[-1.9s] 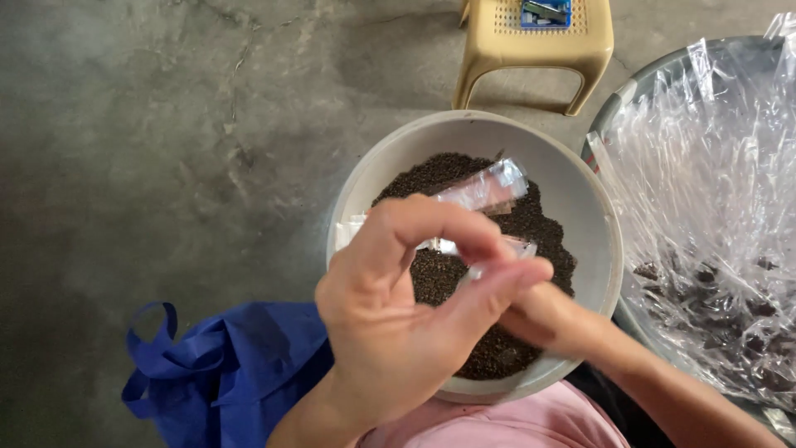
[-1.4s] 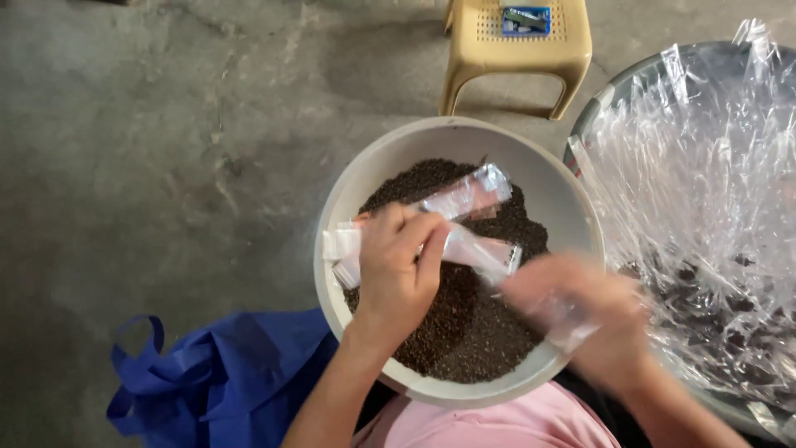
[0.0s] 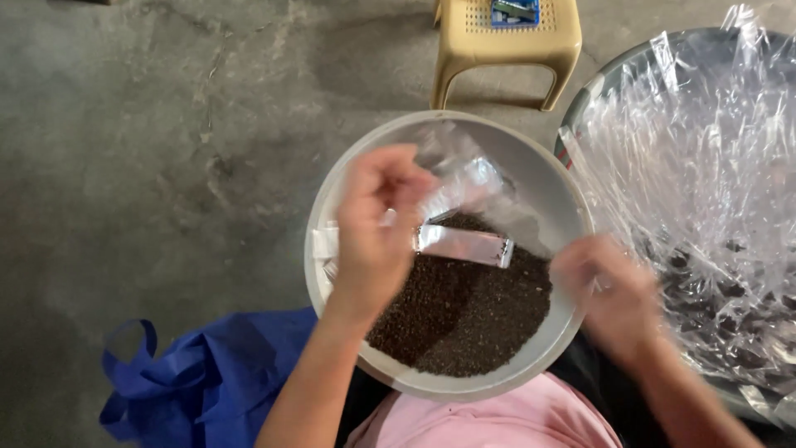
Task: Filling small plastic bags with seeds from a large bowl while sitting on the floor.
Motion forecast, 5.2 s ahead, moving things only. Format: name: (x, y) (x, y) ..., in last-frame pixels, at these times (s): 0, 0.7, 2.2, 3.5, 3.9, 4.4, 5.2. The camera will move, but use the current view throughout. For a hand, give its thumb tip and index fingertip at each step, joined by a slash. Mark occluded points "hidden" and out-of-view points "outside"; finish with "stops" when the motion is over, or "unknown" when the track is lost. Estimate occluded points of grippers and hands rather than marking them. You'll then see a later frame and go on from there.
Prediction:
small blue plastic spoon: hidden (609, 254) hidden hidden (530, 315) (717, 271) (654, 251)
small clear plastic bag: hidden (493, 232) (452, 302) (489, 295) (453, 250) (672, 257) hidden
left hand: (428, 184)/(419, 158) (501, 231)/(499, 226) (489, 307)/(459, 280) (473, 286)/(470, 277) (401, 196)/(413, 198) (488, 201)/(480, 202) (469, 352)/(387, 324)
right hand: (566, 267)/(562, 264) (629, 220)/(593, 234) (457, 302)/(449, 305) (516, 303)/(502, 305) (498, 304)/(495, 298) (681, 275)/(722, 255) (463, 264)/(456, 272)

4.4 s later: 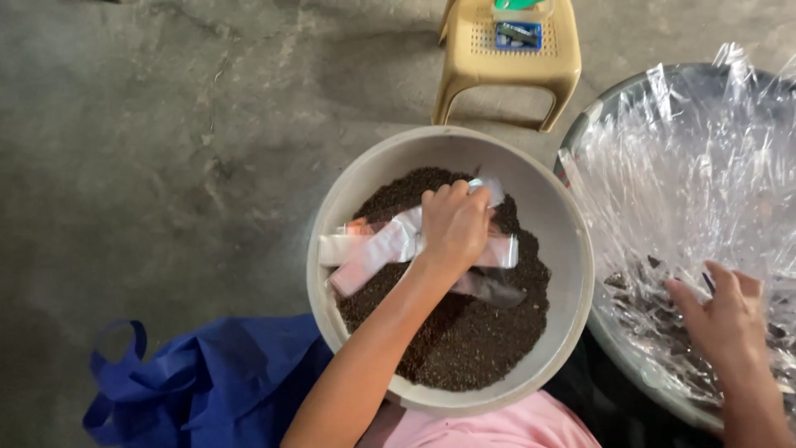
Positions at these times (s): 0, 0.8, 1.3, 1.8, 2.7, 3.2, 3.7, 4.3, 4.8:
small blue plastic spoon: (709, 283) (650, 261) (578, 234) (574, 277) hidden hidden (528, 331) (493, 287) (465, 253)
small clear plastic bag: hidden (416, 335) (486, 306) (504, 274) (467, 283) (496, 282) (444, 258) hidden hidden
small clear plastic bag: hidden hidden hidden hidden hidden hidden hidden (494, 241) (488, 272)
left hand: (487, 209)/(480, 210) (478, 353)/(400, 324) (509, 318)/(492, 280) (548, 341)/(528, 243) (457, 271)/(460, 254) (487, 311)/(486, 293) (380, 192)/(386, 198) (507, 259)/(506, 253) (478, 355)/(452, 353)
right hand: (674, 285)/(713, 267) (463, 271)/(456, 278) (612, 205)/(583, 228) (519, 282)/(518, 282) (478, 287)/(468, 294) (512, 278)/(503, 264) (497, 321)/(494, 324) (714, 251)/(688, 253) (449, 286)/(440, 281)

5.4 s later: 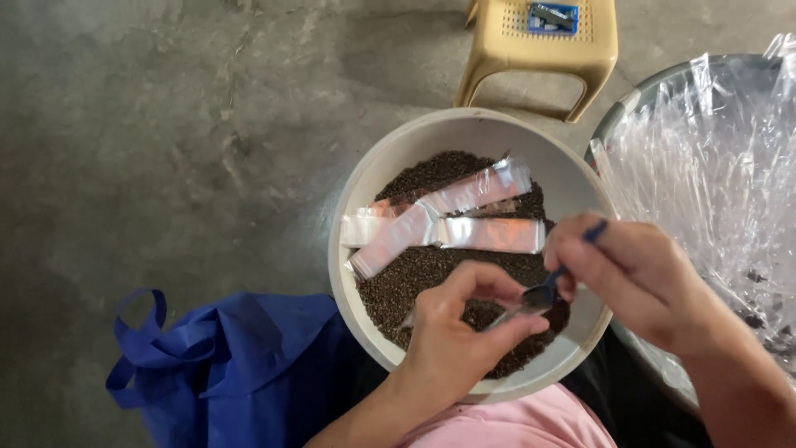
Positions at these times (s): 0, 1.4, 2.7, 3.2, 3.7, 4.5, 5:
small blue plastic spoon: (562, 269) (556, 239) hidden (636, 279) hidden hidden hidden
small clear plastic bag: (507, 316) (513, 246) (666, 235) hidden hidden hidden hidden
small clear plastic bag: hidden hidden hidden (540, 234) (481, 328) (497, 269) (596, 247)
left hand: (535, 329)/(517, 297) (497, 246)/(516, 261) (533, 221)/(549, 174) (538, 235)/(539, 234) (488, 351)/(458, 323) (537, 281)/(525, 233) (530, 292)/(541, 308)
right hand: (570, 254)/(555, 273) (521, 227)/(537, 232) (709, 274)/(719, 267) (674, 238)/(643, 251) (473, 269)/(465, 276) (645, 228)/(617, 223) (688, 193)/(696, 205)

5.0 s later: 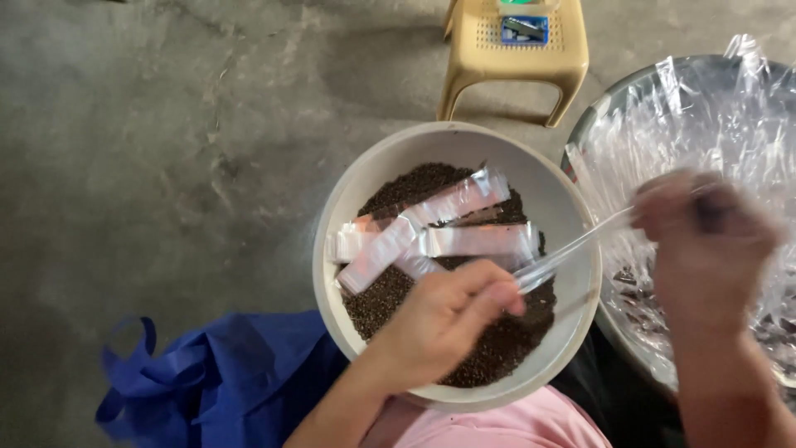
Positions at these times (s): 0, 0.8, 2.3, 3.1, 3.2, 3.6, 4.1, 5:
small blue plastic spoon: hidden (549, 236) (739, 286) (564, 263) (557, 267) (531, 283) (551, 269) (507, 271)
small clear plastic bag: (570, 250) (516, 256) hidden hidden hidden hidden hidden hidden
stack of empty plastic bags: (435, 243) (435, 243) (442, 242) (442, 229) (427, 229) (428, 235) (423, 233) (438, 226)
left hand: (507, 296)/(520, 311) (499, 285)/(505, 273) (430, 275)/(438, 275) (461, 212)/(451, 220) (521, 233)/(495, 232) (506, 243)/(500, 234) (500, 207)/(506, 207) (499, 340)/(432, 314)
right hand: (654, 195)/(661, 206) (515, 235)/(534, 228) (710, 292)/(751, 257) (554, 252)/(568, 270) (545, 262)/(551, 269) (527, 287)/(521, 279) (546, 273)/(537, 259) (503, 269)/(500, 284)

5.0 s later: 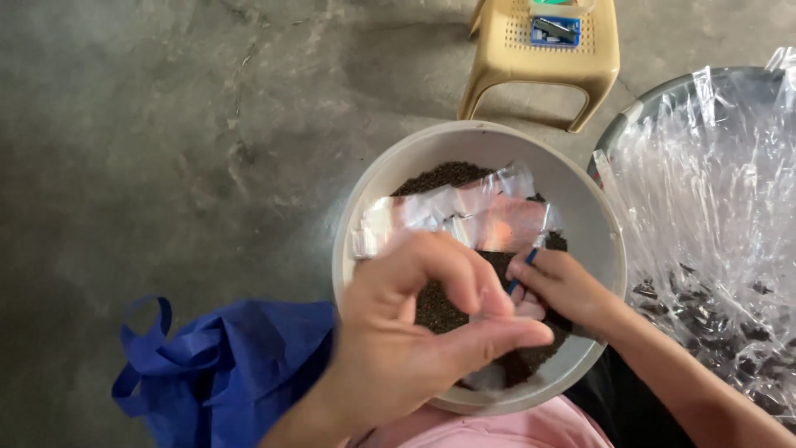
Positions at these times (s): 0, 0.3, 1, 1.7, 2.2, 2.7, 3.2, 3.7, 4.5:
small blue plastic spoon: (522, 270) (580, 262) (573, 246) (568, 231) (613, 242) (656, 252) (699, 262) hidden hidden
small clear plastic bag: (488, 361) (526, 328) (594, 259) (535, 259) (516, 286) (559, 183) hidden hidden hidden
small clear plastic bag: hidden hidden hidden hidden hidden hidden (537, 220) (519, 311) (510, 264)
left hand: (528, 342)/(460, 312) (541, 343)/(522, 324) (563, 292)/(563, 299) (511, 275)/(537, 264) (518, 279)/(516, 275) (491, 139)/(494, 116) (536, 208)/(536, 212) (538, 333)/(485, 304) (563, 274)/(531, 240)
right hand: (518, 268)/(514, 283) (586, 238)/(565, 257) (646, 250)/(625, 239) (535, 230)/(554, 231) (533, 275)/(522, 289) (608, 267)/(614, 272) (741, 230)/(685, 237) (509, 272)/(499, 281) (605, 261)/(585, 263)

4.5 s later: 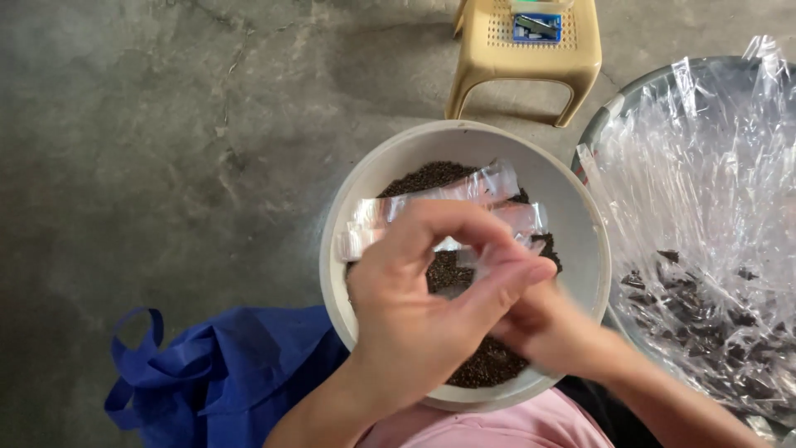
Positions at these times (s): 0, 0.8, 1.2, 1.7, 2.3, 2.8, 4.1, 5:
small blue plastic spoon: hidden hidden hidden (566, 270) hidden hidden hidden (505, 254)
small clear plastic bag: (488, 264) (510, 288) (500, 265) (523, 254) (539, 261) (529, 285) hidden hidden
left hand: (533, 272)/(499, 240) (481, 282)/(513, 258) (499, 281)/(502, 250) (514, 293)/(526, 261) (548, 266)/(520, 276) (533, 238)/(524, 247) (536, 327)/(525, 320) (533, 348)/(478, 304)
right hand: (584, 257)/(564, 260) (533, 284)/(524, 221) (490, 290)/(491, 282) (530, 270)/(532, 237) (534, 268)/(538, 254) (530, 261)/(517, 263) (487, 267)/(470, 268) (504, 284)/(502, 286)

